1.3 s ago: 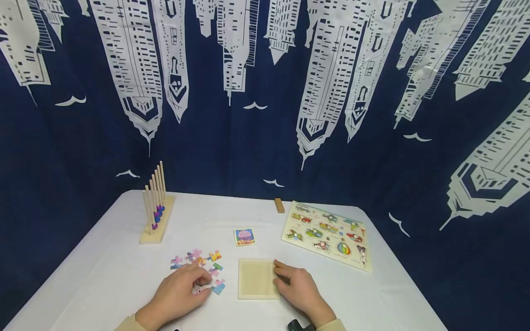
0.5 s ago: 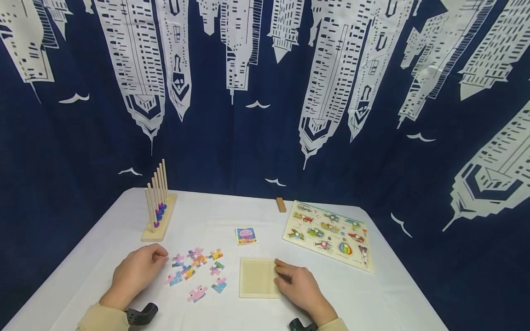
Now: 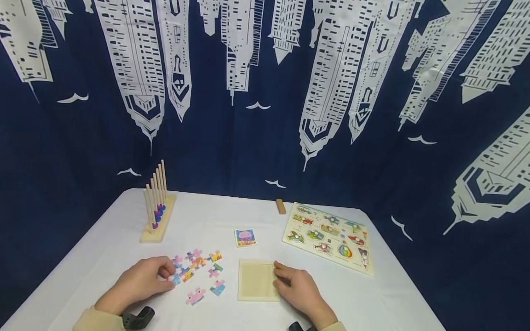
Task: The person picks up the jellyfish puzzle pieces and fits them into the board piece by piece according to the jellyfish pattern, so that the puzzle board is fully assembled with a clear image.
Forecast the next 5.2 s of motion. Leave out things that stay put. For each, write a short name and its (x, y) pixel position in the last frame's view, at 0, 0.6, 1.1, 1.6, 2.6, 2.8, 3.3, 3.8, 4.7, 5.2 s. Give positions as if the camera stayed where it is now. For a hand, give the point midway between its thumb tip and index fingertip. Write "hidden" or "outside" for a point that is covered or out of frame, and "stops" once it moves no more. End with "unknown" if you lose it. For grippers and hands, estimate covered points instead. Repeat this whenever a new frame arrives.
blue corner puzzle piece with pink tab: (176, 279) (177, 280) (181, 264) (195, 261) (258, 277) (265, 273) (267, 271) stops
left hand: (180, 281) (181, 283) (188, 260) (198, 257) (264, 274) (268, 270) (270, 275) (272, 275) (265, 261) (197, 242)

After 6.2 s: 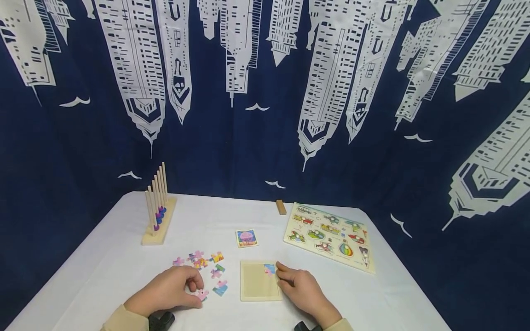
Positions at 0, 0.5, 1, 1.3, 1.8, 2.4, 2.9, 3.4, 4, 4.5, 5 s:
pink puzzle piece with jellyfish eyes: (200, 294) (199, 294) (201, 293) (203, 285) (206, 280) (208, 272) (229, 267) (255, 270) (262, 269) stops
left hand: (206, 298) (209, 296) (210, 286) (213, 275) (209, 274) (212, 266) (234, 264) (258, 266) (264, 266) (267, 269) (268, 269)

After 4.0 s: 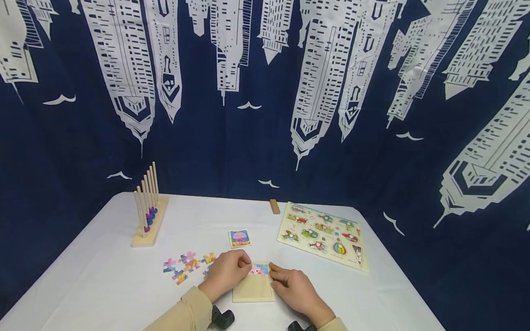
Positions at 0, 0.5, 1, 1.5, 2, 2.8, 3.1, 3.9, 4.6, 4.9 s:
left hand: (257, 267) (260, 270) (261, 269) (263, 271) (266, 273) (194, 240) (179, 246) (173, 263) stops

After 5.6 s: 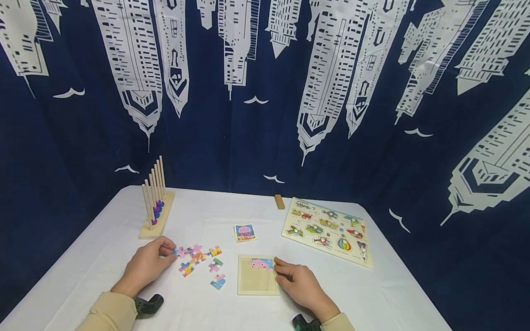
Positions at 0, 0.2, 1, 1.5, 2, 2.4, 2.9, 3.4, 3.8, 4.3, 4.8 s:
left hand: (180, 253) (179, 251) (189, 257) (196, 263) (204, 265) (223, 284) (227, 285) (220, 280) (222, 280) (225, 281) (228, 272)

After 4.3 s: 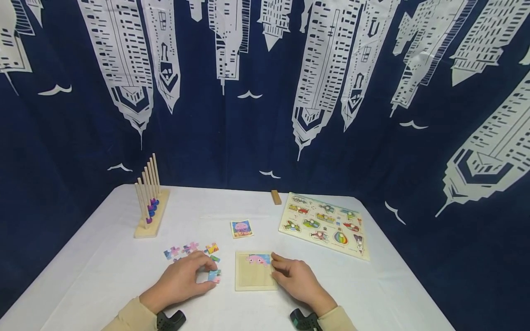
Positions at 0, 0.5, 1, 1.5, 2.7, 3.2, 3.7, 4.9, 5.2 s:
blue and teal corner puzzle piece: (214, 276) (217, 277) (235, 264) (241, 259) stops
left hand: (221, 278) (224, 269) (240, 256) (248, 255) (251, 258) (253, 258) (254, 258) (197, 244) (189, 251)

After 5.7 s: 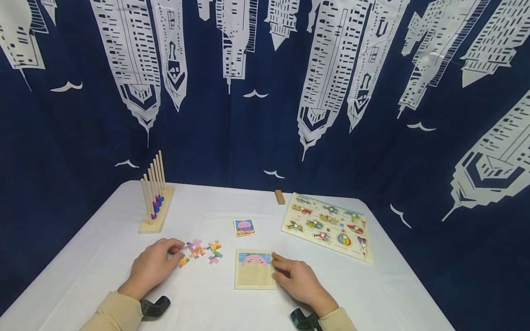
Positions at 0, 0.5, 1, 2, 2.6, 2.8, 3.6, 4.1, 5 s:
left hand: (188, 251) (186, 251) (175, 240) (219, 257) (217, 256) (192, 245) (170, 246) (175, 256) (174, 244)

